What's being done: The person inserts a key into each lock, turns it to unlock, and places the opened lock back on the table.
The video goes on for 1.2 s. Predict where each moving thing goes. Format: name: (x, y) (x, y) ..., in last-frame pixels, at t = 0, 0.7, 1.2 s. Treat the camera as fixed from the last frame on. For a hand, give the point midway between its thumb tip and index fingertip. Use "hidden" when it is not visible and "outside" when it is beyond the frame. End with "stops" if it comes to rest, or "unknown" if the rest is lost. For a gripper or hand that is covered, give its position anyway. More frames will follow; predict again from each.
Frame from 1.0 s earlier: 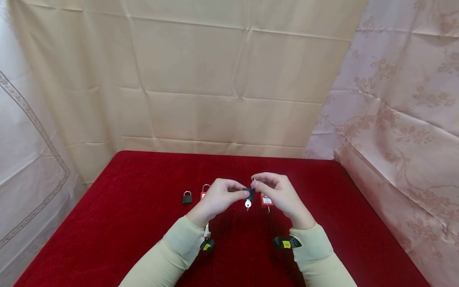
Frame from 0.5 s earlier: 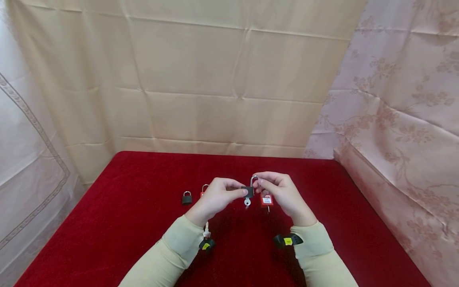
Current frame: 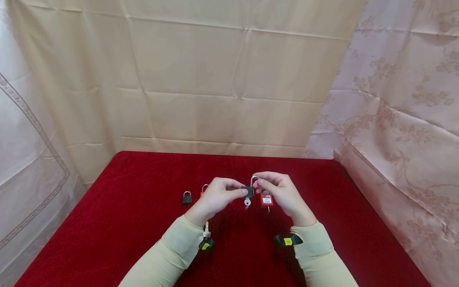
small black padlock with key inserted: (248, 192) (244, 188) (238, 185)
left hand: (248, 190) (243, 186) (237, 185)

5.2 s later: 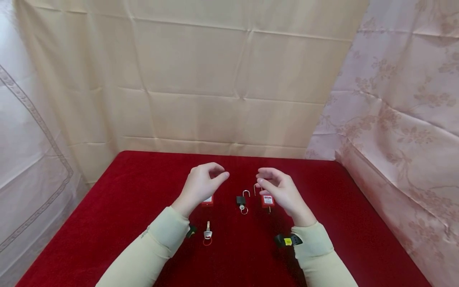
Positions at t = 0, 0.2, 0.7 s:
left hand: (227, 173) (220, 172) (209, 172)

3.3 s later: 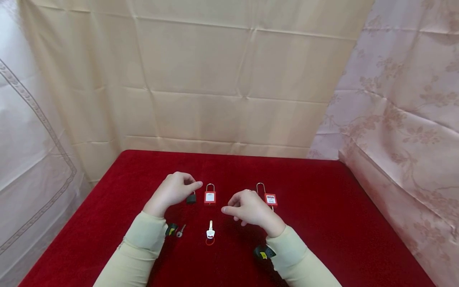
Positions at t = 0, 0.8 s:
right hand: (225, 210) (216, 230)

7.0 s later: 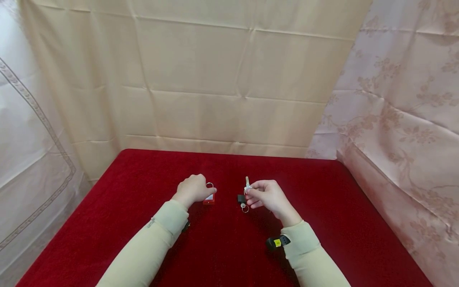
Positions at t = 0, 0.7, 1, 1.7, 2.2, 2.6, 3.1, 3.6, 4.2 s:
red padlock with white label: (209, 196) (210, 197) (210, 197) (212, 196) (212, 195) (214, 195) (214, 195) (216, 192) (223, 182)
left hand: (210, 192) (210, 195) (210, 196) (212, 195) (211, 195) (213, 194) (213, 195) (215, 193) (220, 183)

